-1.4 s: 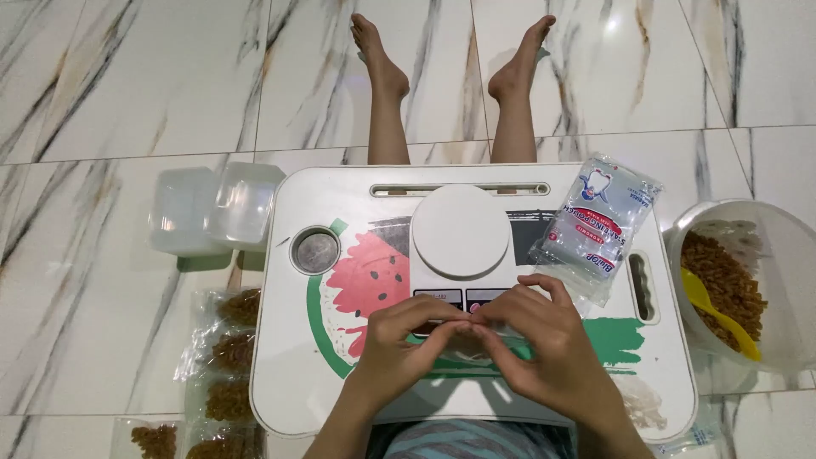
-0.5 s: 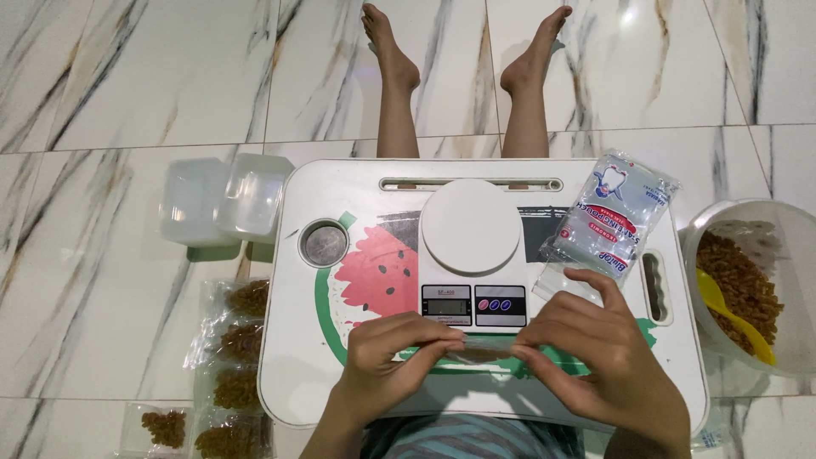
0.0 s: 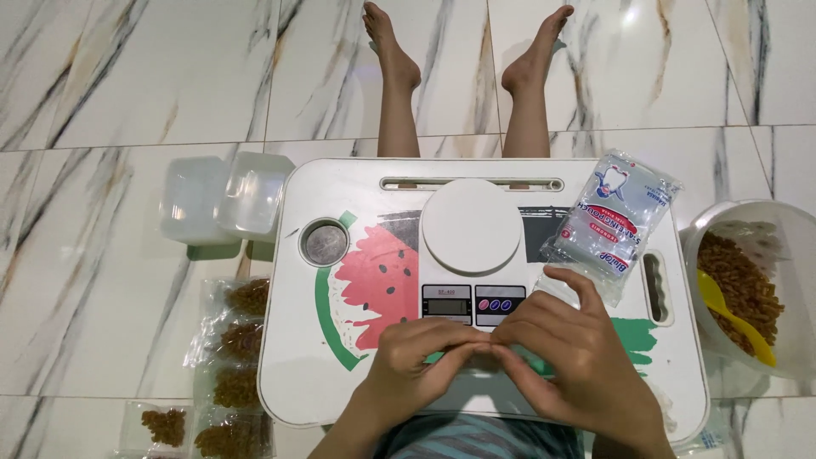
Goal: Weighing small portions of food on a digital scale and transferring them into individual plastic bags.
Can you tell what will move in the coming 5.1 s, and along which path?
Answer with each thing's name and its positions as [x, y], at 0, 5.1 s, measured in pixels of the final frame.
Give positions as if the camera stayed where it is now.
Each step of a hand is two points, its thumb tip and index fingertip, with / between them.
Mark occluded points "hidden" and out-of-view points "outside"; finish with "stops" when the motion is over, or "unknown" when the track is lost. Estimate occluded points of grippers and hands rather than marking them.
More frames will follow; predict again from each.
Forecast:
small clear plastic bag of brown snacks: [485, 356] [173, 446]
left hand: [475, 350]/[481, 338] [218, 417]/[196, 443]

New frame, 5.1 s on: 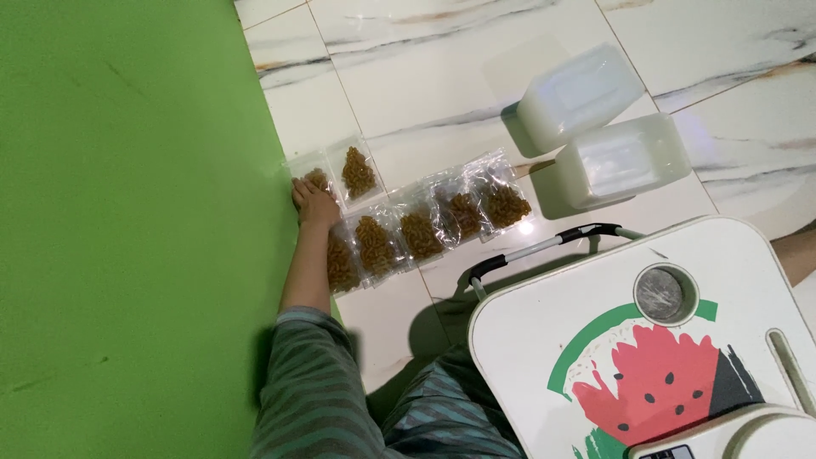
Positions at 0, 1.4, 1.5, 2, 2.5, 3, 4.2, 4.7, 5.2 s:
small clear plastic bag of brown snacks: [312, 182] [346, 190] stops
left hand: [333, 191]/[303, 180] [417, 138]/[409, 114] [454, 129]/[451, 104] outside outside outside outside outside outside

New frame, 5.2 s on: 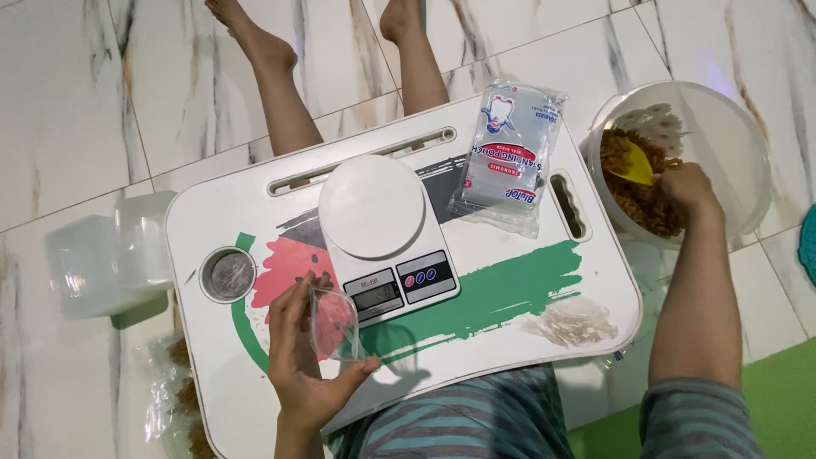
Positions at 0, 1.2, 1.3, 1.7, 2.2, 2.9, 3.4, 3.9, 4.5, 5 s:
small clear plastic bag for snacks: [333, 324] [432, 280] [433, 276] [433, 278] [431, 275] [357, 288] [374, 299] [422, 286] [443, 278] [443, 279]
yellow plastic scoop: [636, 164] [518, 226] [500, 238] [484, 257] [465, 245] [666, 187] [667, 172] [616, 199] [500, 252] [500, 251]
left hand: [382, 356]/[310, 278] [476, 302]/[423, 237] [472, 296]/[416, 233] [468, 294]/[411, 233] [469, 287]/[404, 229] [392, 320]/[339, 241] [416, 329]/[350, 250] [463, 310]/[410, 240] [476, 299]/[420, 234] [476, 301]/[418, 234]
right hand: [661, 182]/[669, 187] [579, 231]/[574, 243] [557, 242]/[556, 251] [554, 274]/[555, 260] [542, 258]/[535, 222] [682, 205]/[695, 206] [697, 195]/[702, 204] [684, 215]/[680, 218] [576, 270]/[582, 255] [577, 263]/[578, 255]

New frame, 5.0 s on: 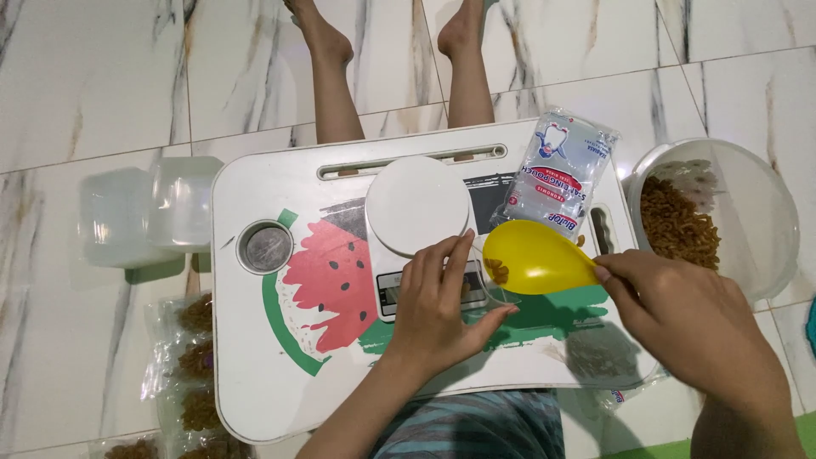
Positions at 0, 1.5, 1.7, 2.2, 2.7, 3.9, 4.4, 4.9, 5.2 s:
small clear plastic bag for snacks: [483, 278] [456, 312] [449, 323] [451, 348] [426, 215] [428, 206] [428, 206] [428, 206] [444, 189]
yellow plastic scoop: [541, 260] [683, 262] stops
left hand: [512, 305]/[468, 231] [422, 272]/[454, 240] [451, 278]/[447, 269] [437, 298]/[448, 295] [370, 268]/[357, 247] [310, 264]/[308, 251] [361, 256]/[358, 241] [393, 241]/[391, 225] [466, 192]/[414, 144]
right hand: [616, 282]/[615, 276] [458, 257]/[462, 258] [461, 277]/[461, 277] [484, 297]/[472, 297] [470, 166]/[465, 167] [606, 257]/[606, 237] [593, 259]/[591, 248] [682, 274]/[676, 267] [596, 246]/[593, 238]

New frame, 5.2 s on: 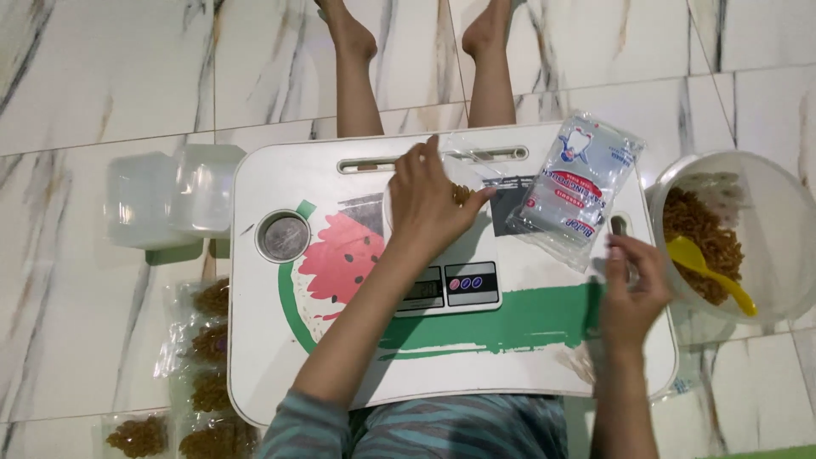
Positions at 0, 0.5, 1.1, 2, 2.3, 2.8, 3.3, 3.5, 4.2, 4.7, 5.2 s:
small clear plastic bag for snacks: [462, 189] [452, 240] [477, 254] [140, 350] [166, 405] [182, 416] [131, 441] stops
left hand: [483, 193]/[434, 142] [465, 220]/[464, 214] [362, 338]/[362, 311] [110, 362]/[123, 347] [159, 418]/[150, 423] [181, 428]/[161, 444] [112, 392]/[82, 405] [115, 327]/[87, 324] [517, 316]/[526, 282] [552, 299]/[544, 260] [551, 298]/[546, 262]
right hand: [612, 254]/[610, 246] [502, 231]/[515, 194] [567, 204]/[561, 195] [445, 144]/[419, 137] unknown

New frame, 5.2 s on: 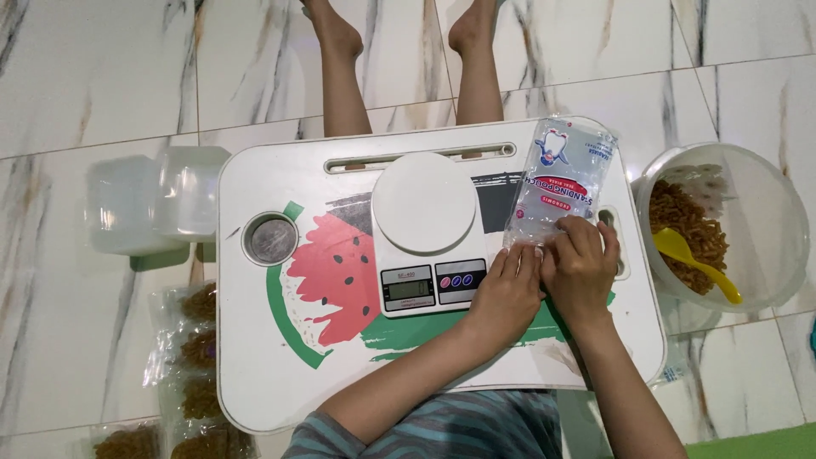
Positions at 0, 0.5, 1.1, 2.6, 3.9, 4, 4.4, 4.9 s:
empty small clear plastic bag: hidden [543, 262] [533, 300] [475, 282] [450, 298] [474, 324] [469, 340] [460, 321]
printed pack of plastic pouches: [560, 182] [559, 188] [555, 199] stops
left hand: [542, 288]/[536, 252] [541, 291]/[536, 256] [537, 333]/[527, 317] [463, 343]/[466, 336] [493, 345]/[478, 299] [492, 336]/[470, 289] [481, 335]/[475, 292] [433, 309]/[418, 262]
right hand: [549, 238]/[550, 240] [556, 259]/[555, 258] [550, 331]/[552, 324] [468, 364]/[486, 360] [494, 332]/[490, 317] [499, 330]/[484, 308] [465, 363]/[453, 347] [499, 335]/[481, 337]

